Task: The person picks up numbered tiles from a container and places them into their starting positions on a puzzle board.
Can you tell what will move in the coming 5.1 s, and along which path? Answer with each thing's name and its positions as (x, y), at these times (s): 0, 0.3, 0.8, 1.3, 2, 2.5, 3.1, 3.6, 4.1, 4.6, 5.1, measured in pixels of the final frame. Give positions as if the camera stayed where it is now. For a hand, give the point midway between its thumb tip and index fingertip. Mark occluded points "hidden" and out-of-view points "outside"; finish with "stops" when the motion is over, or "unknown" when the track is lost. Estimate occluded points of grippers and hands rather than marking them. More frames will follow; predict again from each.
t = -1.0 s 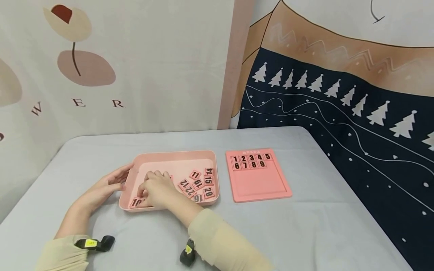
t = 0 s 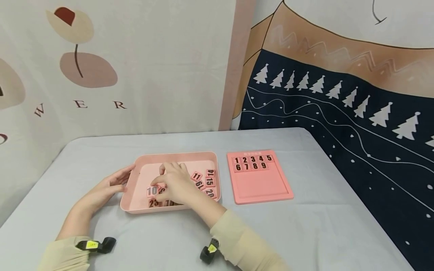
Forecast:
pink number 10 tile: (152, 191) (168, 184) (200, 178) (231, 166) (262, 160) (272, 164) stops
right hand: (146, 193) (161, 188) (194, 180) (226, 167) (257, 160) (268, 164) (268, 164) (262, 161) (219, 166) (194, 172) (191, 178)

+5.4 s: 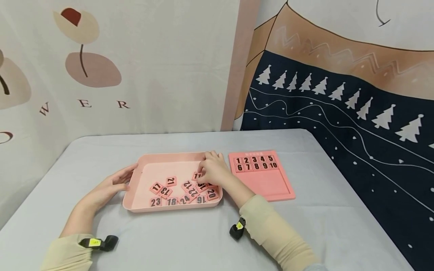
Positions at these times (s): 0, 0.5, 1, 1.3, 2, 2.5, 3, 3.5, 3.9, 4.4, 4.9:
pink number 11 tile: (197, 176) (197, 172) (214, 170) (230, 168) (243, 174) stops
right hand: (192, 179) (190, 177) (209, 172) (226, 170) (239, 175) (236, 177) (234, 175) (216, 173) (193, 178) (183, 183) (183, 185)

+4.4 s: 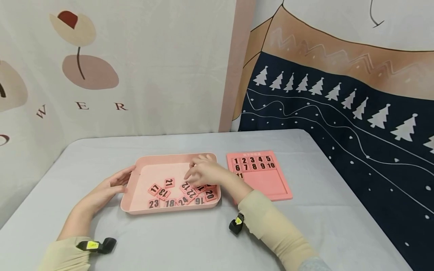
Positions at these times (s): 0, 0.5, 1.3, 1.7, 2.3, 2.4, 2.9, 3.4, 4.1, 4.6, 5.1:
pink number 12 tile: (186, 187) (185, 187) (192, 180) (210, 174) (240, 171) (243, 172) (249, 175) stops
right hand: (181, 184) (181, 186) (189, 182) (207, 177) (237, 176) (241, 177) (246, 180) (245, 181) (241, 174) (217, 175) (178, 183)

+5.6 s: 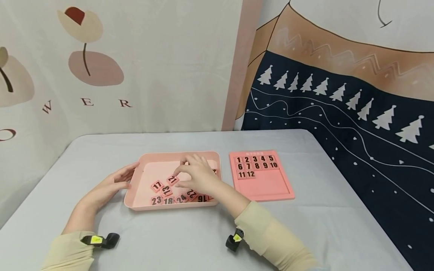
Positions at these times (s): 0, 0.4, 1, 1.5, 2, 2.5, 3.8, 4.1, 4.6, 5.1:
right hand: (168, 181) (170, 184) (177, 183) (178, 181) (181, 172) (193, 162) (189, 179) (184, 183) (172, 190) (165, 196)

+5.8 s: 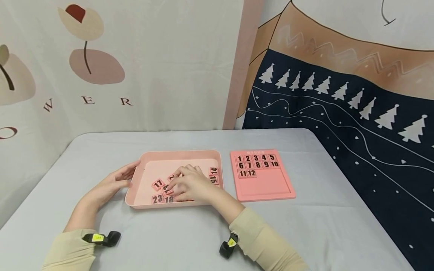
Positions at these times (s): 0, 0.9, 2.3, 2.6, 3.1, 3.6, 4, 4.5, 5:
pink number 13 tile: (167, 189) (168, 189) (167, 184) (167, 183) (167, 184) (184, 173) (219, 168) (253, 167) (262, 171)
right hand: (164, 196) (163, 198) (164, 186) (163, 182) (163, 185) (180, 175) (214, 172) (247, 171) (256, 176)

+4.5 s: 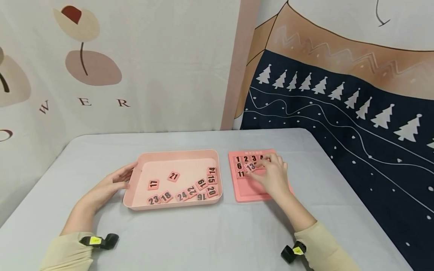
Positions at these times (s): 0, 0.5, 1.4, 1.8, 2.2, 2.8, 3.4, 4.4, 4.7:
pink number 13 tile: (251, 167) (260, 171) stops
right hand: (245, 171) (255, 176) (255, 177) (238, 170) (216, 170) (185, 180) (189, 167) (204, 163) (205, 168)

